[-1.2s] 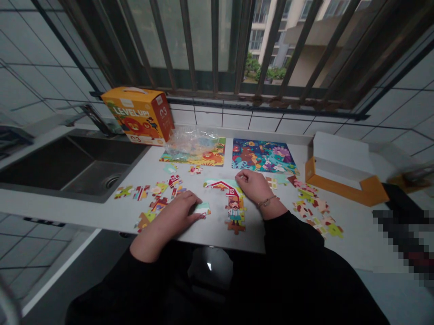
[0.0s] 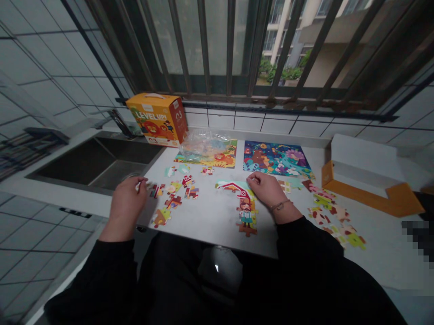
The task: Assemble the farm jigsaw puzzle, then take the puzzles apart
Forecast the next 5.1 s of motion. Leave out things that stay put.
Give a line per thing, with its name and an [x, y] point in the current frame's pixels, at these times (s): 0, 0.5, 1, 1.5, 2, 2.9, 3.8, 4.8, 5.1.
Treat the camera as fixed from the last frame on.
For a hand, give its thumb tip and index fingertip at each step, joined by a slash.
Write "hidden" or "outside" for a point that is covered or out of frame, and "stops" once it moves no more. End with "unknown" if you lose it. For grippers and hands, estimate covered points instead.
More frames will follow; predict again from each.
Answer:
red barn roof puzzle piece with crossed window: [187, 181] [187, 181] [187, 181] [187, 181] [187, 181] [223, 192] stops
left hand: [145, 183]/[147, 182] [159, 203]/[160, 196] [162, 194]/[163, 183] [163, 196]/[160, 189] [178, 186]/[175, 183] [220, 190]/[218, 190] [217, 191]/[217, 191] [223, 197]/[219, 193] [225, 198]/[226, 188]

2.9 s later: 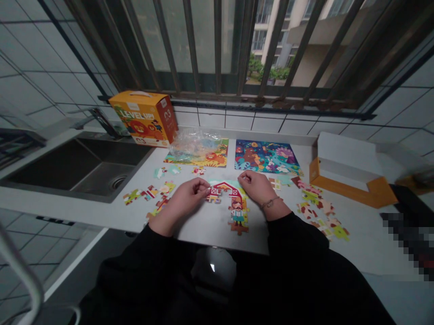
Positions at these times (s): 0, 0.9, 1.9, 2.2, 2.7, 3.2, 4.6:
left hand: [211, 191]/[209, 190] [208, 191]/[208, 192] [214, 197]/[211, 194] [217, 199]/[218, 188] [214, 198]/[220, 188] [213, 196]/[220, 189] [210, 197]/[211, 189]
right hand: [240, 178]/[240, 182] [240, 179]/[239, 182] [240, 180]/[239, 182] [240, 180]/[239, 182] [240, 180]/[238, 182] [239, 180]/[238, 182] [215, 198]/[215, 189]

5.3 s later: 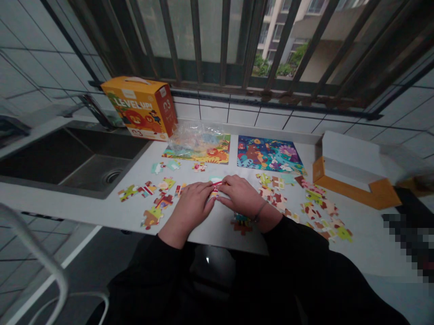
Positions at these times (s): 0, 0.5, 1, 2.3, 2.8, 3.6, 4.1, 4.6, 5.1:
red puzzle piece with white-framed loft window: [147, 189] [147, 189] [150, 189] [224, 187] [221, 186] [224, 188] stops
left hand: [214, 198]/[217, 188] [176, 189]/[174, 183] [150, 194]/[145, 192] [219, 181]/[219, 175] [218, 196]/[219, 193] [219, 196]/[219, 194] [221, 198]/[223, 189] [234, 209]/[236, 196] [227, 202]/[237, 194]
right hand: [215, 199]/[218, 191] [235, 178]/[233, 178] [238, 175]/[239, 180] [228, 188]/[227, 182] [228, 188]/[229, 187] [229, 187]/[231, 189] [242, 180]/[243, 182] [232, 192]/[232, 192] [235, 192]/[232, 191]

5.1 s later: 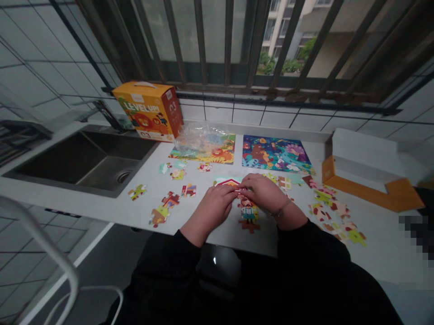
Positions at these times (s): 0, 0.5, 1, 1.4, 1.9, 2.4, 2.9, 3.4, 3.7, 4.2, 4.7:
red, orange and purple barn puzzle piece: [189, 190] [189, 190] [196, 193] [206, 200] [238, 203] [236, 204] [223, 204] [224, 202] stops
left hand: [232, 201]/[242, 194] [185, 198]/[188, 186] [193, 197]/[194, 189] [203, 204]/[200, 197] [233, 210]/[231, 200] [231, 211]/[229, 202] [219, 208]/[220, 200] [218, 207]/[223, 199] [221, 208]/[225, 201] [199, 202]/[198, 191] unknown
right hand: [240, 191]/[237, 190] [245, 179]/[244, 181] [245, 179]/[244, 183] stops

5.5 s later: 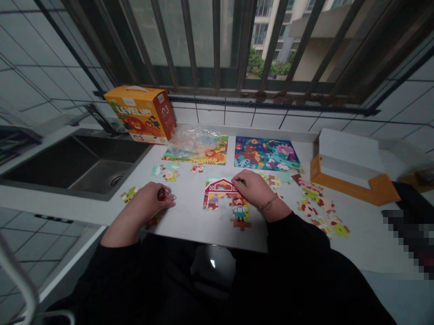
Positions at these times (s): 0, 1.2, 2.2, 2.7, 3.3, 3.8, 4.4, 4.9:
red barn door puzzle piece: [166, 195] [224, 202] stops
left hand: [174, 201]/[168, 197] [226, 209]/[217, 200] [217, 216]/[221, 207] [221, 220]/[224, 207] [221, 219]/[225, 207] [221, 219]/[225, 207] [170, 209]/[168, 202] [179, 206]/[178, 203]
right hand: [234, 182]/[233, 185] [222, 198]/[222, 194] [220, 197]/[220, 199] [229, 189]/[228, 189] [228, 208]/[229, 203] [229, 202]/[228, 202] stops

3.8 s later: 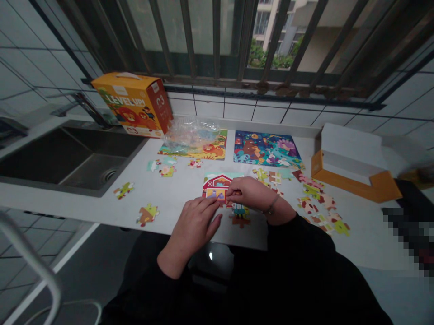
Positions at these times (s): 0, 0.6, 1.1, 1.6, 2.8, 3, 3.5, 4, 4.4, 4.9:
left hand: [219, 216]/[223, 204] [166, 206]/[164, 199] [176, 203]/[174, 200] [195, 193]/[193, 190] [208, 201]/[208, 196] [207, 201]/[208, 196] [207, 201]/[208, 198] [208, 213]/[208, 215] [249, 307]/[245, 310] [255, 288]/[250, 290]
right hand: [227, 199]/[227, 199] [228, 196]/[229, 196] [228, 196]/[229, 196] [225, 218]/[231, 218] [314, 216]/[314, 206] [305, 200]/[307, 191] [310, 205]/[305, 197] [352, 220]/[344, 232] [340, 219]/[340, 235] [339, 221]/[340, 236]

